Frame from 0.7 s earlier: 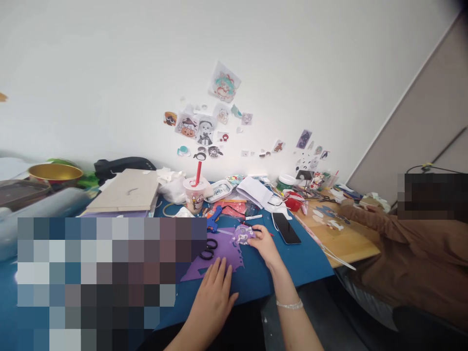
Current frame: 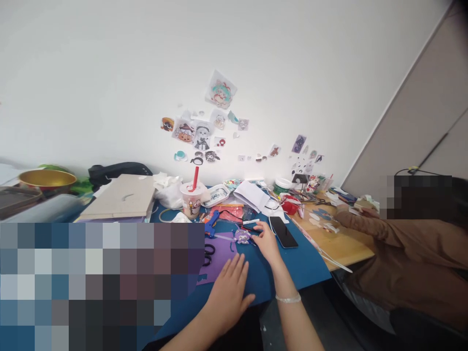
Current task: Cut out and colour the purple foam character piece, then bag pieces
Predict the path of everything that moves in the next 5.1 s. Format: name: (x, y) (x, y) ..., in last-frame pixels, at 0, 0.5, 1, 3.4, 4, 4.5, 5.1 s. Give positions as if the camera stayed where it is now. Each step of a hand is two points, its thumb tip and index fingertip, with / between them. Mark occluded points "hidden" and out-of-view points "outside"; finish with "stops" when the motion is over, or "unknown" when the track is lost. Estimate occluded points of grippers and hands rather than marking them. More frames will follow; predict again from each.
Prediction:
flat black box with printed text: hidden hidden (124, 292) hidden hidden (80, 313) (69, 321)
large crumpled white tissue: hidden hidden outside (117, 276) (63, 271) (41, 266) (102, 272)
small white tissue scrap: (181, 218) (181, 218) (181, 218) (181, 218) (181, 218) (181, 218) (169, 225)
left hand: (248, 290)/(247, 262) (258, 313)/(263, 286) (148, 303)/(153, 271) (93, 279)/(95, 283) (15, 286)/(30, 275) (17, 270)/(6, 271) (105, 265)/(101, 253)
right hand: (253, 235)/(255, 224) (251, 244)/(247, 248) (209, 267)/(209, 262) unknown

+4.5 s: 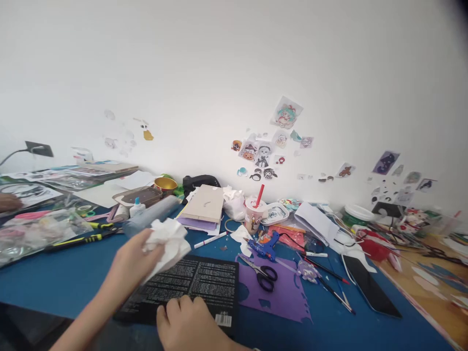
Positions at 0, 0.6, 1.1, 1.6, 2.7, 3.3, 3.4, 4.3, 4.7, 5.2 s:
large crumpled white tissue: (168, 244) (194, 260) (195, 252) (192, 264) (180, 261) (152, 277) (142, 279) (142, 274) (165, 274) (176, 269)
left hand: (161, 243)/(156, 242) (198, 256)/(194, 244) (198, 238)/(203, 240) (191, 256)/(195, 256) (173, 246)/(176, 242) (150, 257)/(150, 259) (136, 259)/(135, 261) (130, 259)/(130, 256) (168, 250)/(172, 252) (173, 254)/(175, 253)
right hand: (164, 329)/(163, 316) (236, 231)/(237, 232) (201, 249)/(194, 252) (218, 246)/(221, 244) (214, 270)/(210, 272) (165, 249)/(156, 245) (160, 245)/(151, 241) (160, 243)/(157, 247) (165, 263)/(163, 269) unknown

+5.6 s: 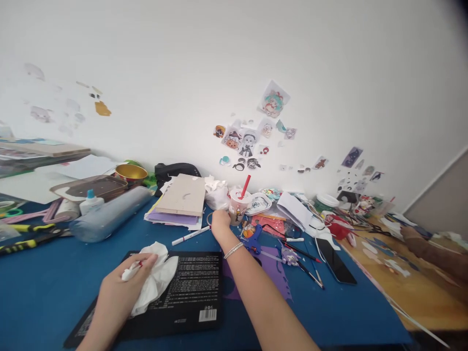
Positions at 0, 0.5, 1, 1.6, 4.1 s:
large crumpled white tissue: (154, 275) (152, 286) (160, 281) (169, 291) (219, 193)
white plastic bag: (216, 194) (216, 194) (216, 194) (216, 194) (219, 204)
left hand: (154, 258)/(152, 262) (161, 254)/(158, 255) (160, 262)/(154, 246) (184, 298)/(183, 283) (217, 200)/(226, 188)
right hand: (206, 213)/(209, 210) (159, 262)/(147, 261) (194, 240)/(187, 236) (238, 227)/(241, 224) (215, 186)/(215, 187)

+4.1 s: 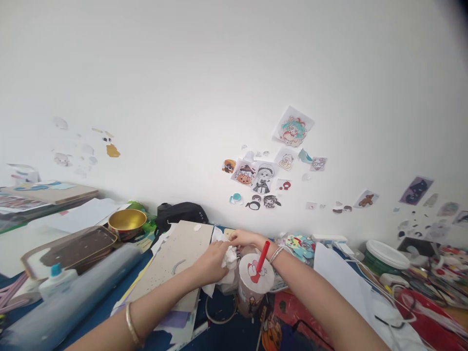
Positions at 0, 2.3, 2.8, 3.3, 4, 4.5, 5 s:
large crumpled white tissue: (228, 256) (231, 241) (228, 232) hidden hidden hidden hidden
white plastic bag: (228, 270) (232, 260) (232, 260) (234, 261) (241, 254) (241, 247) (241, 247)
left hand: (224, 270)/(237, 247) (239, 223)/(238, 228) (236, 251)/(233, 249) (236, 247)/(232, 242) (245, 246)/(242, 238) (231, 274)/(230, 268) (237, 268)/(235, 259)
right hand: (224, 240)/(224, 241) (231, 237)/(234, 232) (232, 233)/(235, 229) unknown

